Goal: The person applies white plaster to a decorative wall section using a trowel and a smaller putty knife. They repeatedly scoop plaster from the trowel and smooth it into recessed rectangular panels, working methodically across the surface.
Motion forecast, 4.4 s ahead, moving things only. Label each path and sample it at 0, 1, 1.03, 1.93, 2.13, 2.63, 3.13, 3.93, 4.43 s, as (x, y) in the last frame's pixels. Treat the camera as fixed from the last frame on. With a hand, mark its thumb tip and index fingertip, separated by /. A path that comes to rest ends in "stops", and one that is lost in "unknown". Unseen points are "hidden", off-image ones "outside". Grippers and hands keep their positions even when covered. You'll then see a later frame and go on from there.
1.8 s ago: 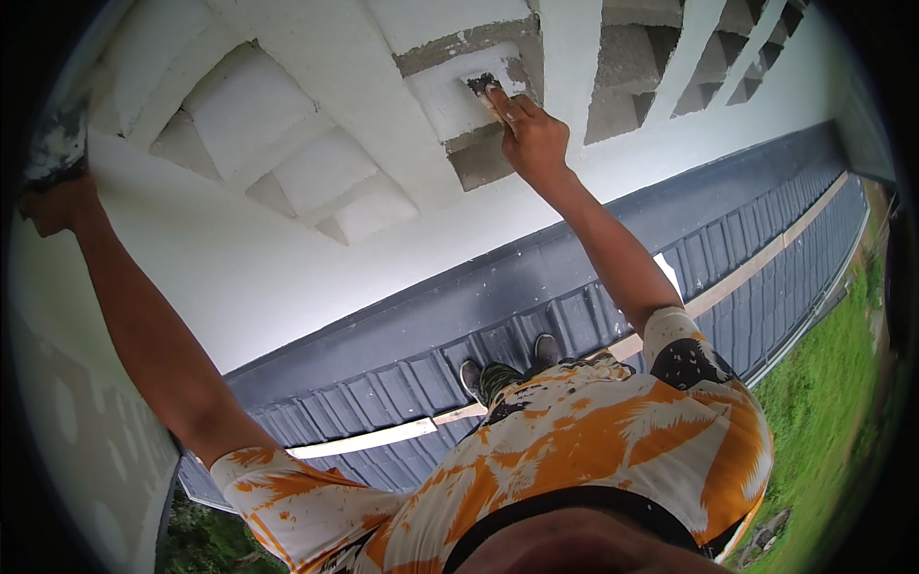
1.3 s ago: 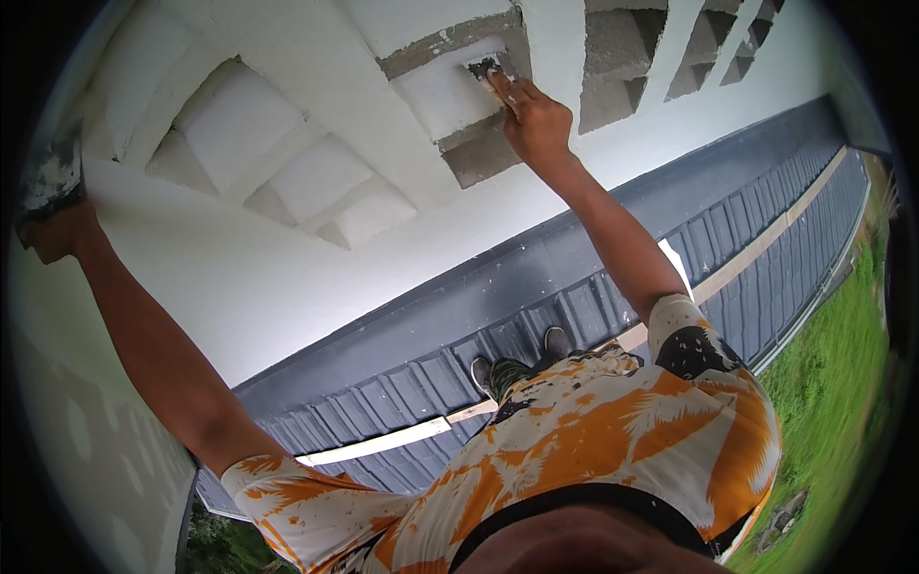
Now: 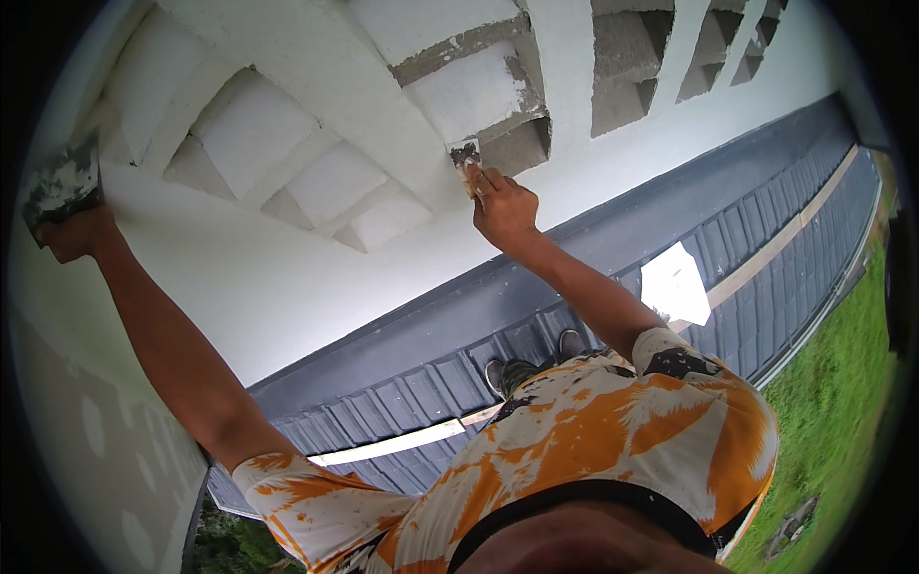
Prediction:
wide metal plaster trowel: (65, 187) (82, 160) (82, 161) (382, 265) (386, 269) (348, 272) (337, 268) (352, 282) (408, 322)
small putty knife: (468, 162) (526, 116) (523, 117) (457, 290) (432, 301) (423, 303) (426, 284) (470, 261) (454, 241)
left hand: (46, 217)/(47, 199) (53, 204)/(59, 184) (53, 203)/(60, 183) (340, 252)/(352, 246) (353, 250)/(365, 249) (320, 265)/(328, 258) (300, 272)/(305, 258) (315, 298)/(317, 281) (392, 357)/(396, 336)
right hand: (488, 191)/(476, 160) (531, 157)/(519, 132) (535, 148)/(525, 122) (510, 301)/(465, 298) (486, 306)/(437, 305) (471, 314)/(425, 306) (481, 293)/(423, 297) (497, 266)/(486, 277) (494, 259)/(480, 262)

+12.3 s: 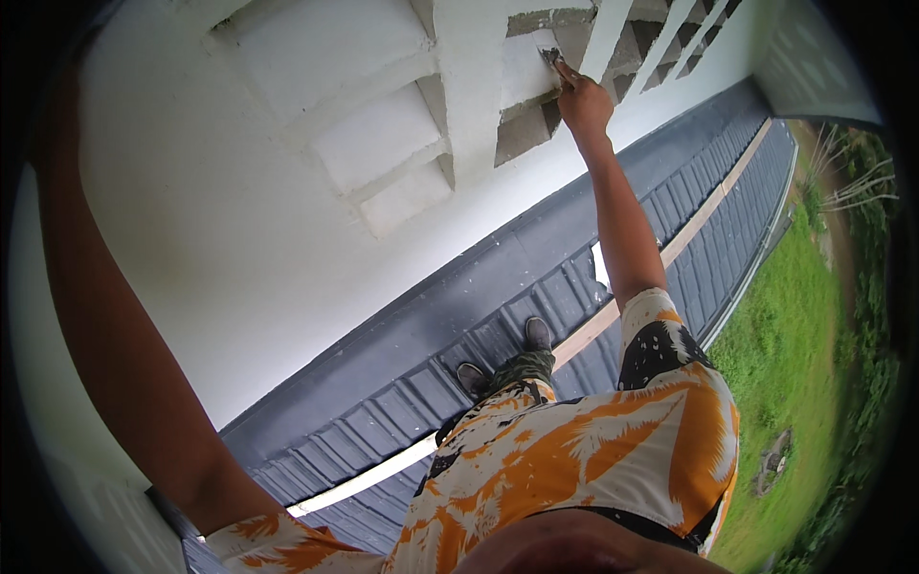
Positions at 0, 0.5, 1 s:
small putty knife: (556, 63) (562, 74) (539, 49)
right hand: (567, 78)/(560, 62) (572, 88)/(568, 74) (524, 59)/(522, 44)

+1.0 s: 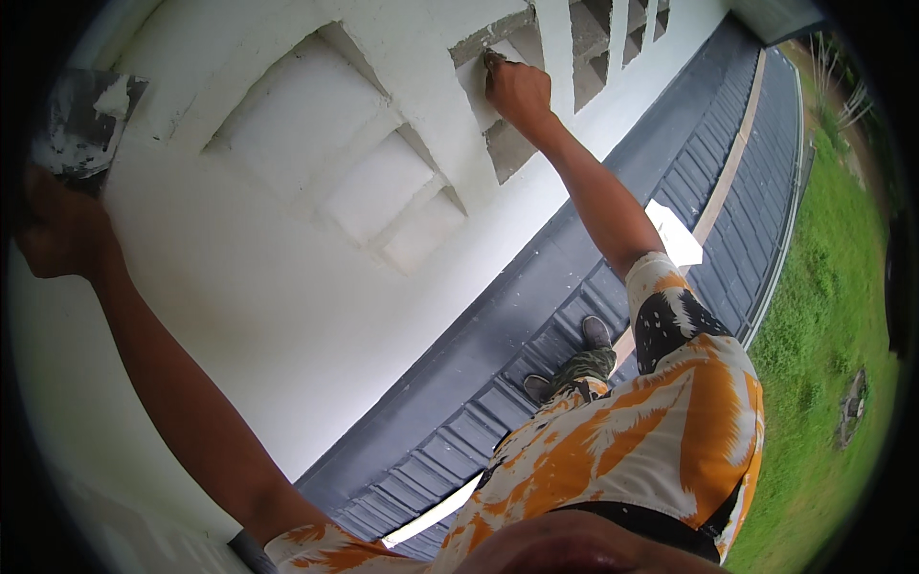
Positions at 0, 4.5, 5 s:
small putty knife: (492, 63) (558, 111) (528, 110)
right hand: (483, 77)/(476, 64) (557, 120)/(561, 125) (534, 118)/(526, 114)

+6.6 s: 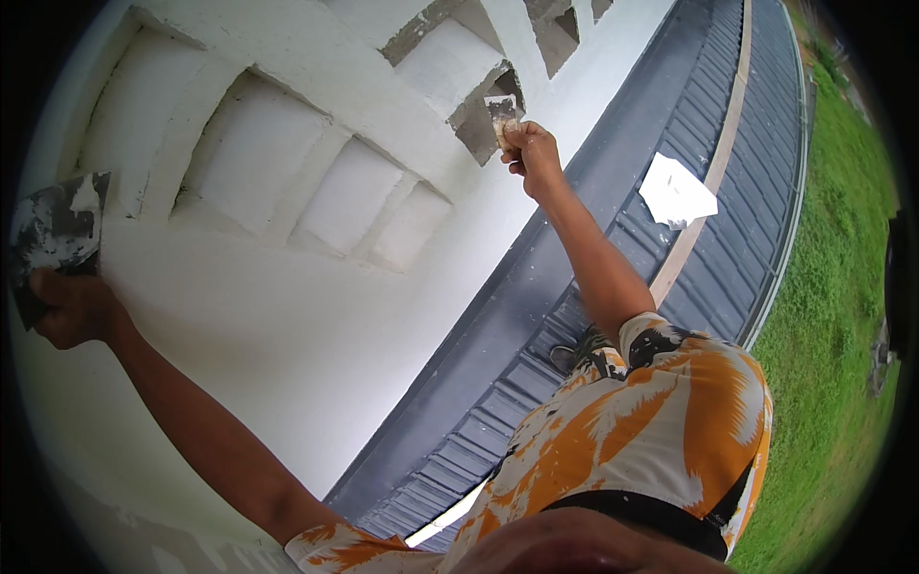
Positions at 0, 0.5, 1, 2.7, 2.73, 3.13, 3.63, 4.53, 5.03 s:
wide metal plaster trowel: (57, 234) (58, 233) (52, 272) (421, 239) (421, 237) (450, 221) (60, 163) hidden hidden
small putty knife: (504, 118) (497, 100) (485, 100) (503, 206) (506, 208) (495, 208) (512, 104) (423, 78) (388, 81)
left hand: (39, 267)/(56, 285) (40, 263)/(56, 283) (44, 310)/(64, 308) (389, 249)/(378, 239) (392, 247)/(381, 239) (421, 219)/(421, 219) unknown
right hand: (507, 131)/(506, 134) (501, 116)/(501, 117) (492, 116)/(488, 117) (557, 186)/(527, 187) (560, 190)/(527, 193) (543, 190)/(511, 201) (530, 101)/(527, 104) (438, 79)/(434, 87) (397, 74)/(395, 78)

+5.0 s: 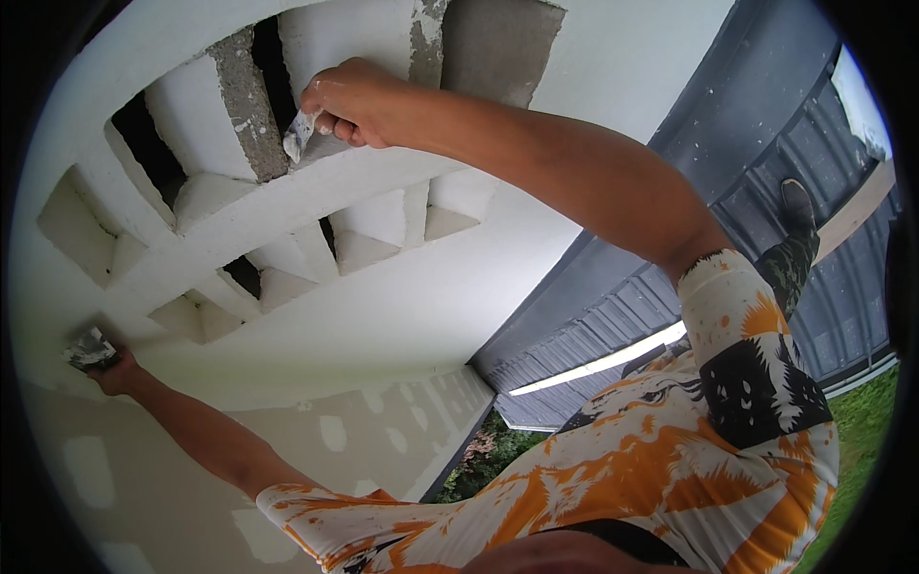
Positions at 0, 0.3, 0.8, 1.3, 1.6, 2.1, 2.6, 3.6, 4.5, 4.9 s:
small putty knife: (302, 131) (292, 108) (284, 139) (290, 133) (292, 113) (287, 106) (292, 131) (288, 96) (294, 72) (282, 92)
right hand: (306, 108)/(308, 112) (299, 80)/(300, 84) (298, 125)/(300, 143) (305, 146)/(313, 141) (308, 93)/(306, 107) (292, 77)/(291, 84) (281, 98)/(281, 98) (300, 116)/(314, 125) (306, 57)/(310, 66) (291, 115)/(298, 122)

